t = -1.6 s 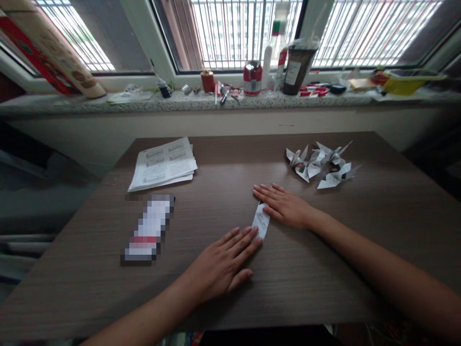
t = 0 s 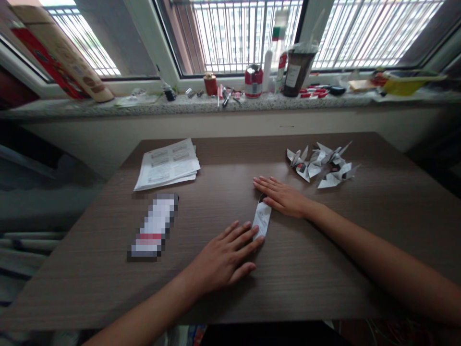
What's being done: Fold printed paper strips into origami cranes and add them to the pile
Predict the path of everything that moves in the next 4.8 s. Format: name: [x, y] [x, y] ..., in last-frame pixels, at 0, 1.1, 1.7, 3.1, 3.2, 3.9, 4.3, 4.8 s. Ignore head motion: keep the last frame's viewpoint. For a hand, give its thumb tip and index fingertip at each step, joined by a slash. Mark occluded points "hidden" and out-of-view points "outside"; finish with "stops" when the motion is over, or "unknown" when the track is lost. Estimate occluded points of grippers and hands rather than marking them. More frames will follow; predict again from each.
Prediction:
left hand: [255, 268]/[266, 240] [254, 219]/[265, 210] [252, 219]/[265, 212] [256, 216]/[261, 213] [256, 215]/[260, 213] [256, 212]/[254, 213] [257, 212]/[257, 207] [252, 207]/[254, 204]
right hand: [264, 202]/[253, 184] [277, 216]/[262, 207] [275, 218]/[264, 213] [272, 216]/[267, 214] [272, 215]/[267, 214] [270, 212]/[272, 212] [268, 212]/[267, 210] [270, 216]/[261, 209]

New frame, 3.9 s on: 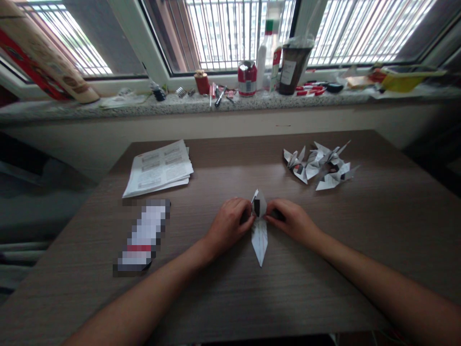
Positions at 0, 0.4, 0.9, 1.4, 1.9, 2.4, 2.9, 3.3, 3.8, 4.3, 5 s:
partly folded printed origami paper: [259, 224] [259, 225] [253, 221] [251, 215] [251, 217] [255, 216] [255, 216] [256, 215] [254, 216] [255, 217] [257, 213]
left hand: [252, 217]/[250, 218] [253, 217]/[253, 212] [248, 212]/[250, 209] [251, 221]/[253, 209] [252, 223]/[253, 212] [252, 223]/[255, 214] [250, 230]/[256, 215] [251, 244]/[259, 220] stops
right hand: [267, 217]/[268, 216] [265, 217]/[263, 215] [266, 222]/[257, 214] [265, 224]/[256, 218] [267, 221]/[257, 216] [265, 226]/[254, 209] [261, 237]/[253, 208] [262, 236]/[254, 206] [260, 244]/[251, 209] [260, 242]/[251, 208] [268, 225]/[265, 195]

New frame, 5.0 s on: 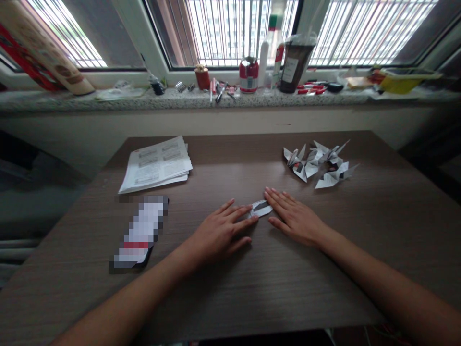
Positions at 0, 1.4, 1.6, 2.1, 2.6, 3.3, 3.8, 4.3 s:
left hand: [250, 241]/[259, 219] [255, 237]/[260, 212] [255, 233]/[260, 212] [254, 238]/[261, 218] [253, 238]/[261, 216] [254, 238]/[261, 218] [253, 234]/[258, 217] [252, 224]/[253, 217]
right hand: [268, 222]/[265, 193] [260, 233]/[255, 200] unknown

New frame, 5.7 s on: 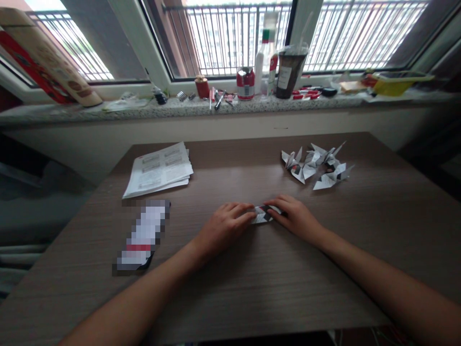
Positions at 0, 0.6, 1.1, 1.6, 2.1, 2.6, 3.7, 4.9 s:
partly folded printed origami paper: [260, 215] [258, 215] [258, 221] [258, 221] [257, 223] [258, 217] [255, 207] [249, 207]
left hand: [249, 222]/[255, 217] [251, 226]/[257, 218] [252, 227]/[257, 215] [249, 224]/[255, 215] [247, 224]/[255, 216] [249, 221]/[253, 218] [248, 216]/[246, 217] [249, 218]/[247, 212]
right hand: [269, 211]/[263, 207] [269, 210]/[262, 203] [268, 217]/[259, 210] [267, 219]/[257, 213] [267, 221]/[260, 219] [267, 220]/[259, 218] [264, 217]/[266, 215] [263, 226]/[253, 219]

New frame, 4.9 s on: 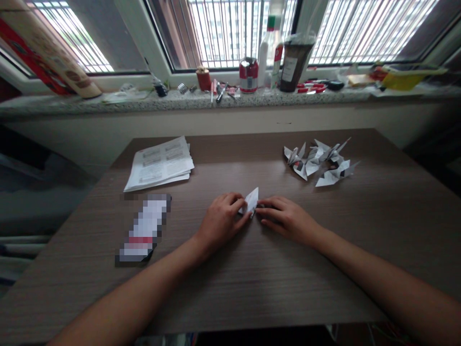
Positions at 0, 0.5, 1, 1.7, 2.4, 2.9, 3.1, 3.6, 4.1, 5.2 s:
partly folded printed origami paper: [250, 203] [255, 209] [255, 210] [257, 208] [259, 207] [257, 208] [255, 211] [256, 211] [254, 210] [259, 208]
left hand: [249, 214]/[247, 207] [250, 216]/[257, 209] [250, 219]/[254, 209] [252, 234]/[258, 215] [249, 235]/[258, 217] [250, 234]/[259, 216] [250, 235]/[259, 216] [248, 235]/[255, 213] [248, 234]/[257, 218] [246, 235]/[256, 218]
right hand: [264, 222]/[253, 215] [266, 215]/[257, 209] [266, 215]/[258, 210] [265, 218]/[258, 203] [266, 230]/[262, 198] [260, 230]/[255, 197] [258, 235]/[251, 202] [256, 232]/[251, 201] [256, 235]/[252, 200] [267, 220]/[263, 193]

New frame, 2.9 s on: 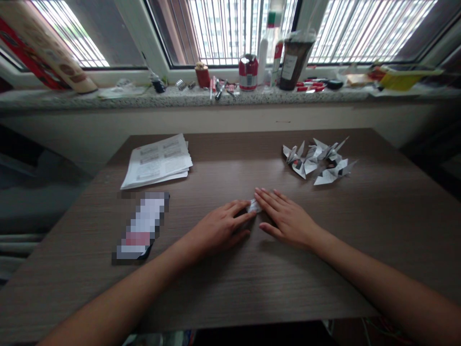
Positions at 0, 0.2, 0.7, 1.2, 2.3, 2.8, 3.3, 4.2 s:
left hand: [248, 232]/[257, 214] [249, 233]/[258, 214] [247, 232]/[254, 211] [247, 232]/[256, 216] [245, 232]/[254, 216] [245, 224]/[254, 215] [246, 221]/[254, 212] [247, 220]/[252, 210]
right hand: [259, 228]/[254, 195] [256, 232]/[250, 200] [255, 230]/[250, 199] [254, 232]/[251, 198] [266, 218]/[262, 191] [273, 208]/[265, 196] [274, 205]/[267, 197] [270, 213]/[259, 207]

